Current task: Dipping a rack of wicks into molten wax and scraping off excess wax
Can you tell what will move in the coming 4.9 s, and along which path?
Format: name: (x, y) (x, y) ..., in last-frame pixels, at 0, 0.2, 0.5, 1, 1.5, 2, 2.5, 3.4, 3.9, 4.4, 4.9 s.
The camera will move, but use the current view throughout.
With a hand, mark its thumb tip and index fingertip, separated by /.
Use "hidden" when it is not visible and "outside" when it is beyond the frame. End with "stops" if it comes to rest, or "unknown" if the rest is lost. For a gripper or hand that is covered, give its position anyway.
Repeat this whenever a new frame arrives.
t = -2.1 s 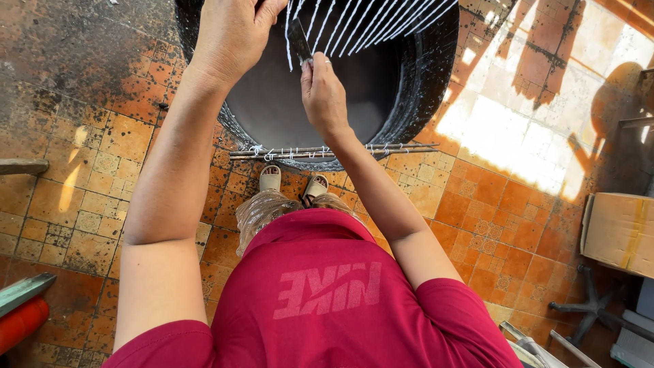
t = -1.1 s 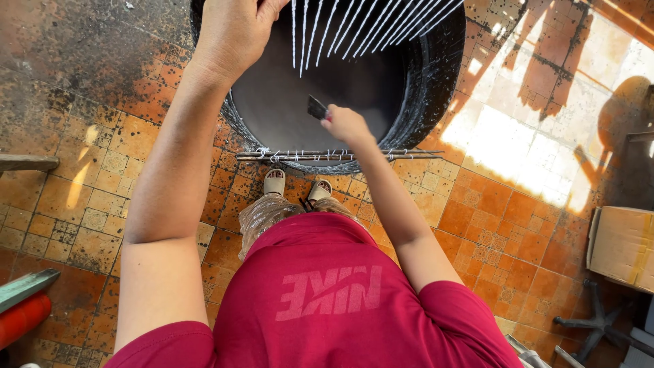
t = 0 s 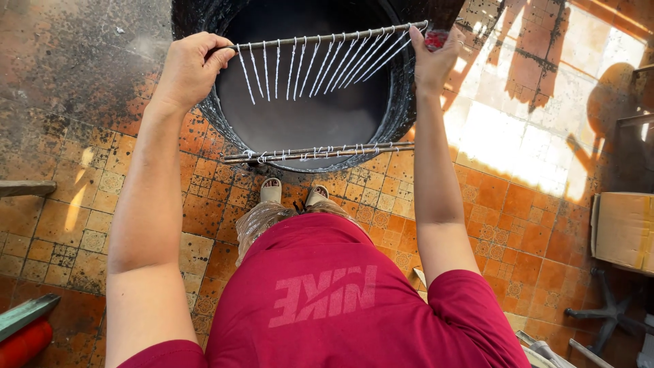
scraper with red and brown handle: (437, 37) (440, 32) (448, 34) (442, 37) (429, 36) (423, 35) (407, 36) (379, 40) (466, 39) (466, 52) (468, 38)
left hand: (230, 51)/(234, 52) (230, 53)/(235, 51) (234, 54)/(238, 53) (234, 53)/(238, 53) (236, 53)/(240, 51) (236, 52)/(240, 50) (235, 50)/(239, 49) (238, 52)/(241, 53) (231, 51)/(234, 51) (226, 54)/(233, 57) (230, 62)/(235, 65)
right hand: (412, 25)/(428, 28) (421, 16)/(432, 25) (429, 18)/(439, 25) (417, 23)/(432, 34) (399, 26)/(419, 28) (391, 26)/(412, 29) (377, 29)/(409, 26) (350, 36)/(380, 41) (447, 21)/(459, 29) (456, 30)/(463, 30) (466, 8)/(467, 9)

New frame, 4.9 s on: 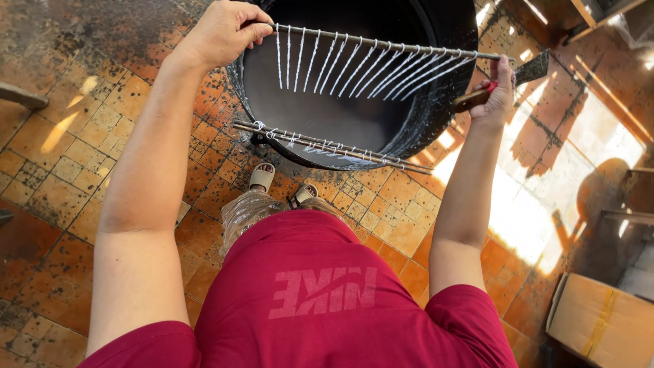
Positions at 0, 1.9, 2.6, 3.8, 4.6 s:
scraper with red and brown handle: (497, 85) outside outside outside outside
rod with hanging white wicks: (380, 44) outside outside outside outside
left hand: (270, 29)/(273, 33) outside outside outside outside
right hand: (504, 56)/(503, 58) outside outside outside outside

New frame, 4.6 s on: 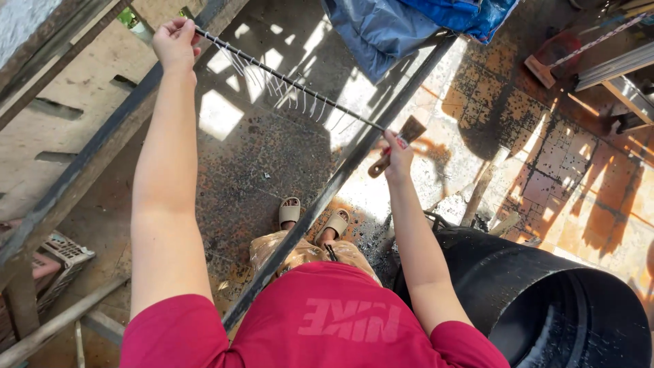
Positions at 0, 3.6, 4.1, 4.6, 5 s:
scraper with red and brown handle: (398, 145) (408, 136) (406, 136) (417, 181) (393, 269)
rod with hanging white wicks: (289, 82) (320, 64) (316, 60) (330, 46) (330, 46)
right hand: (385, 130)/(388, 133) (392, 126)/(398, 126) (391, 128)/(397, 126) (405, 173)/(408, 173) (381, 267)/(388, 271)

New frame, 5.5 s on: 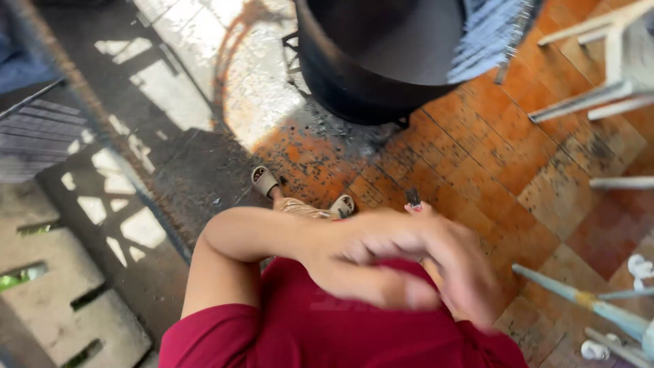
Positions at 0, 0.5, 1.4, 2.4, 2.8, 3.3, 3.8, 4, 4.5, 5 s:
scraper with red and brown handle: (414, 201) (430, 312) (524, 313) (585, 31) outside outside (552, 22) (550, 24) (546, 26) (544, 26)
rod with hanging white wicks: (519, 26) (519, 26) (519, 26) (519, 26) (519, 26) (519, 26) (517, 5) stops
left hand: (424, 287)/(465, 286) (428, 174)/(436, 173) (618, 159)/(628, 157) (540, 5)/outside (549, 6)/outside outside (501, 25)/(500, 22) (505, 22)/(504, 21) (503, 30)/(501, 32) (509, 25)/(504, 27)
right hand: (406, 209)/(412, 212) (418, 302)/(422, 308) (516, 300)/(518, 307) (569, 33)/(574, 39) (558, 3)/outside (571, 11)/(574, 3) (554, 31)/(553, 16) (552, 34)/(550, 18) (547, 36)/(546, 20) (546, 35)/(547, 19)

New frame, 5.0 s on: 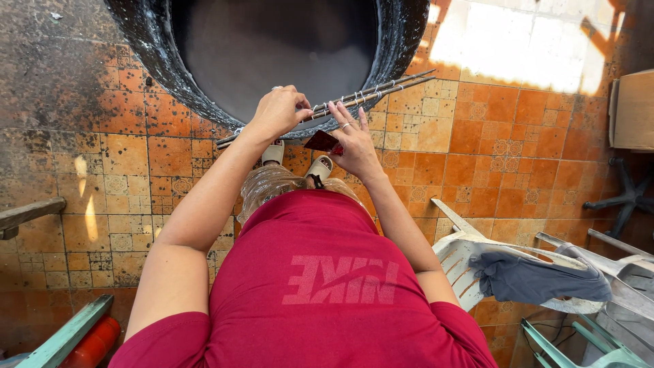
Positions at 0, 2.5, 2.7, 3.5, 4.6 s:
scraper with red and brown handle: (329, 144) (350, 119) (379, 93) (349, 106) (350, 113)
rod with hanging white wicks: (324, 106) outside (279, 1) (303, 74) (305, 74)
rod with hanging white wicks: (325, 112) (332, 113) (332, 111) (337, 115) (337, 120)
left hand: (309, 113)/(306, 111) outside unknown
right hand: (328, 154)/(330, 139) (342, 121)/(346, 100) (353, 90)/(359, 79) (341, 103)/(345, 108) (342, 111)/(346, 118)

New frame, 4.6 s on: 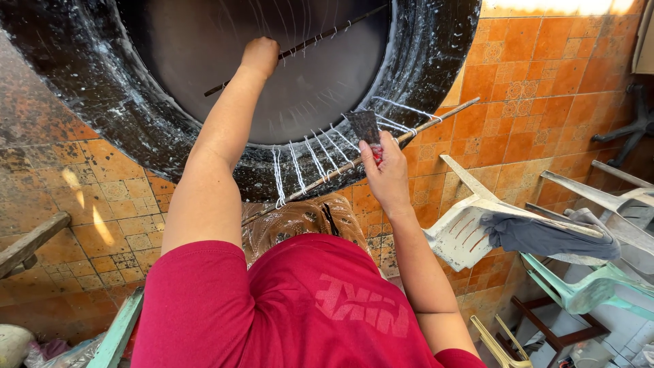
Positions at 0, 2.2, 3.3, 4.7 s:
scraper with red and brown handle: (372, 143) (394, 9) (410, 19) (421, 38)
rod with hanging white wicks: (296, 49) (306, 23) (303, 44) (332, 67)
rod with hanging white wicks: (360, 160) (341, 164) stops
left hand: (269, 58)/(272, 58) (232, 36)/(225, 16) (150, 61)/(138, 44) (210, 89)/(201, 75)
right hand: (363, 143)/(367, 148) (373, 27)/outside (390, 40)/(392, 12) (400, 58)/(405, 39)

